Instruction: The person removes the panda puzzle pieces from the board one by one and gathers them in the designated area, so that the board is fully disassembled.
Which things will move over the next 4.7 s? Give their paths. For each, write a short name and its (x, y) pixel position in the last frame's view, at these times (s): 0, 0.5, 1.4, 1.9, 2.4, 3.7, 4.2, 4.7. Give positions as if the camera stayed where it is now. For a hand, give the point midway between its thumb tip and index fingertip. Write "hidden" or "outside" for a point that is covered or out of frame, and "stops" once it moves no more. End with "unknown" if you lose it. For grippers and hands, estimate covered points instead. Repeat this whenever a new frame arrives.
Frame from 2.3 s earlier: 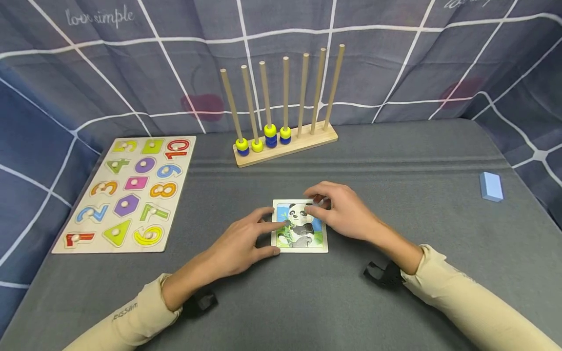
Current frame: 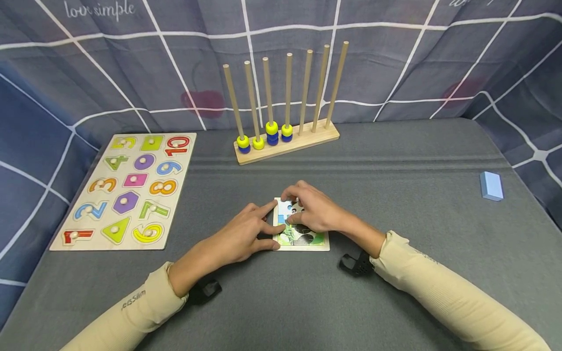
blue sky corner puzzle piece: (284, 207) (285, 207) (283, 208) (284, 208) (299, 200) (344, 206) stops
right hand: (282, 212) (283, 210) (282, 209) (285, 207) (299, 203) (345, 206) stops

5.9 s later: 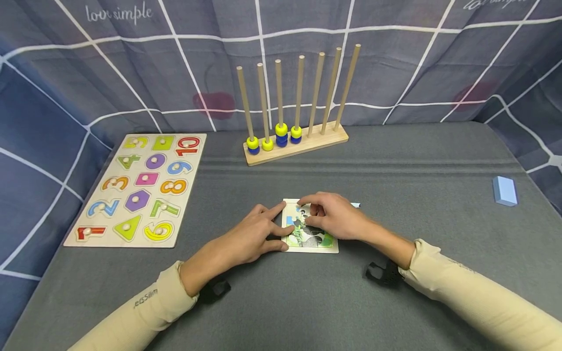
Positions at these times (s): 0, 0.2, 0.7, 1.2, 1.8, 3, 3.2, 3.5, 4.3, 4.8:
white panda face puzzle piece: (306, 210) (306, 210) (306, 211) (307, 212) (309, 208) (306, 208) (310, 207) (323, 207) (370, 208) (378, 209)
right hand: (298, 215) (297, 218) (298, 218) (299, 217) (305, 212) (304, 209) (308, 209) (321, 209) (369, 209) (377, 211)

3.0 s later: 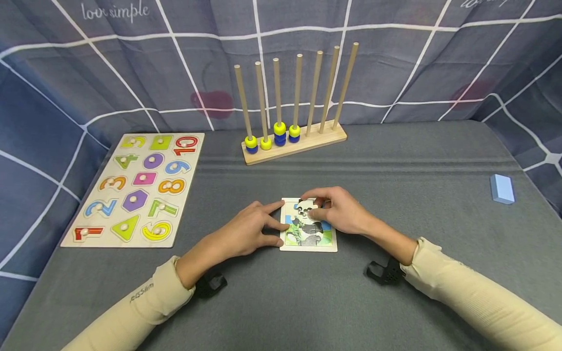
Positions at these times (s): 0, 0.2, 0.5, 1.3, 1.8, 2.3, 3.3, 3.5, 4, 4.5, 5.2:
white panda face puzzle piece: (305, 207) (308, 206) (322, 206) (369, 206) (377, 208) stops
right hand: (303, 208) (307, 208) (320, 208) (367, 208) (375, 210) (374, 208) (372, 206) (366, 207) (330, 216) (316, 219) (319, 220)

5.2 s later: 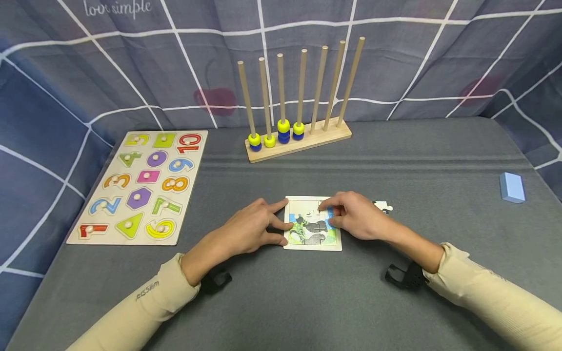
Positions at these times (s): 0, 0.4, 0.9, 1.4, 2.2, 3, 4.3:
panda ear corner puzzle piece: (327, 210) (327, 209) (326, 206) (326, 207) (326, 207) (368, 210) (404, 207)
right hand: (323, 218) (323, 216) (322, 206) (324, 205) (325, 206) (369, 210) (402, 207)

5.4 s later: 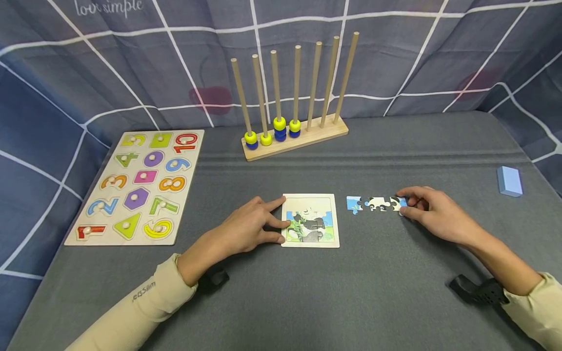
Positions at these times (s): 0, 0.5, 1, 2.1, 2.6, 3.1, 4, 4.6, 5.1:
right hand: (400, 202) (390, 202) (349, 219) (297, 223) (298, 220) (295, 222) (300, 217) (295, 222) (297, 222)

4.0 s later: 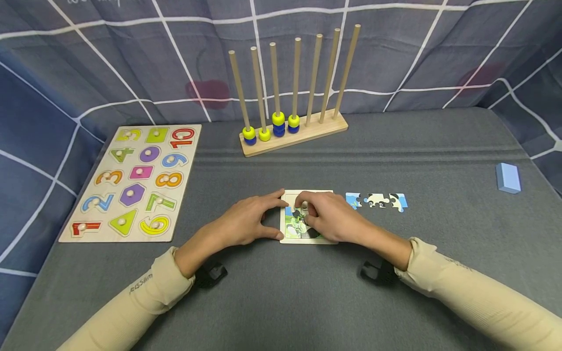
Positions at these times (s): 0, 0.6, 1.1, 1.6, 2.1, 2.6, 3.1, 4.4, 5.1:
green bamboo edge puzzle piece: (292, 214) (293, 214) (293, 216) (293, 216) (294, 214) (306, 212) (331, 212) (356, 221) (356, 221)
right hand: (299, 214) (294, 219) (296, 219) (299, 217) (298, 213) (314, 211) (337, 211) (363, 221) (363, 221)

